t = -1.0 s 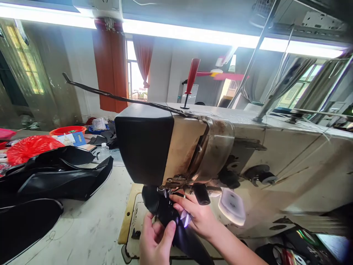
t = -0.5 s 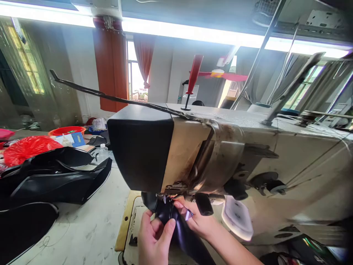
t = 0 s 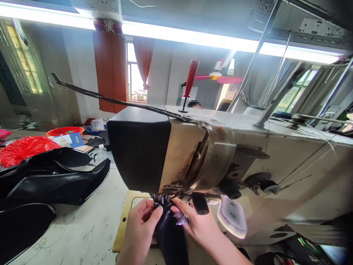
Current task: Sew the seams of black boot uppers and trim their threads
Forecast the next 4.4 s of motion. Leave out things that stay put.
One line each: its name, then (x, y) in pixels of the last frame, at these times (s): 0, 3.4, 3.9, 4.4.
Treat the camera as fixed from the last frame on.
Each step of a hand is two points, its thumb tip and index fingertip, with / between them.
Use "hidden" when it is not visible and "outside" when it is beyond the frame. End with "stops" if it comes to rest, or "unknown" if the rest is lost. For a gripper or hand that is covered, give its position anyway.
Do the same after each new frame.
black boot upper: (170, 236) (26, 177) stops
black boot upper: hidden hidden (121, 210) outside
metal thread snips: (181, 219) hidden hidden (142, 255)
left hand: (165, 204)/(161, 210) (110, 201)/(108, 187) (96, 214)/(99, 203) outside

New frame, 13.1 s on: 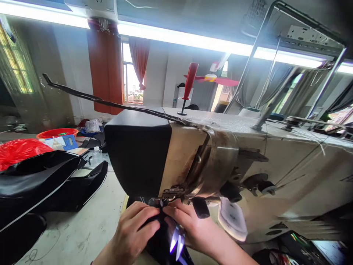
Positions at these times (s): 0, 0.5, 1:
black boot upper: (163, 239) (156, 244) (160, 236)
metal thread snips: (178, 241) (165, 242) (178, 248)
left hand: (152, 222)/(161, 226) (152, 221)/(162, 224) (156, 216)/(165, 216)

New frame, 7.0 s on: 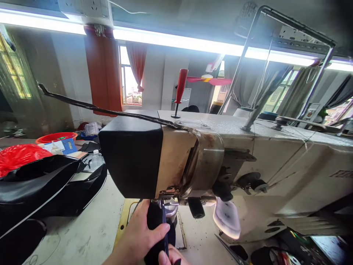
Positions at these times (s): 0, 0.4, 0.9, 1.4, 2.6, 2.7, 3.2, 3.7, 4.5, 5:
black boot upper: (157, 232) (157, 231) (159, 231) (163, 232) (160, 234) (159, 233) (159, 230) (163, 229) (159, 222) (158, 220)
metal thread snips: hidden hidden hidden (207, 234) (186, 264) (182, 247) (175, 236) (176, 226) (173, 255) (169, 246)
left hand: (164, 221)/(162, 201) (159, 224)/(149, 197) (161, 215)/(159, 197) (162, 208)/(161, 199) (141, 240)/(156, 216) (139, 239)/(158, 218) (136, 234)/(157, 212) (143, 230)/(157, 208) (151, 234)/(160, 229) (150, 225)/(160, 218)

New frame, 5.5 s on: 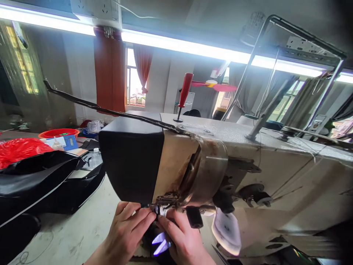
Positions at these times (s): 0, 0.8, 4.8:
black boot upper: (154, 234) (156, 240) (164, 252)
metal thread snips: (162, 243) (167, 262) hidden
left hand: (147, 219)/(157, 214) (148, 217)/(157, 215) (159, 245)/(151, 230)
right hand: (168, 224)/(158, 218) (162, 243)/(157, 237) unknown

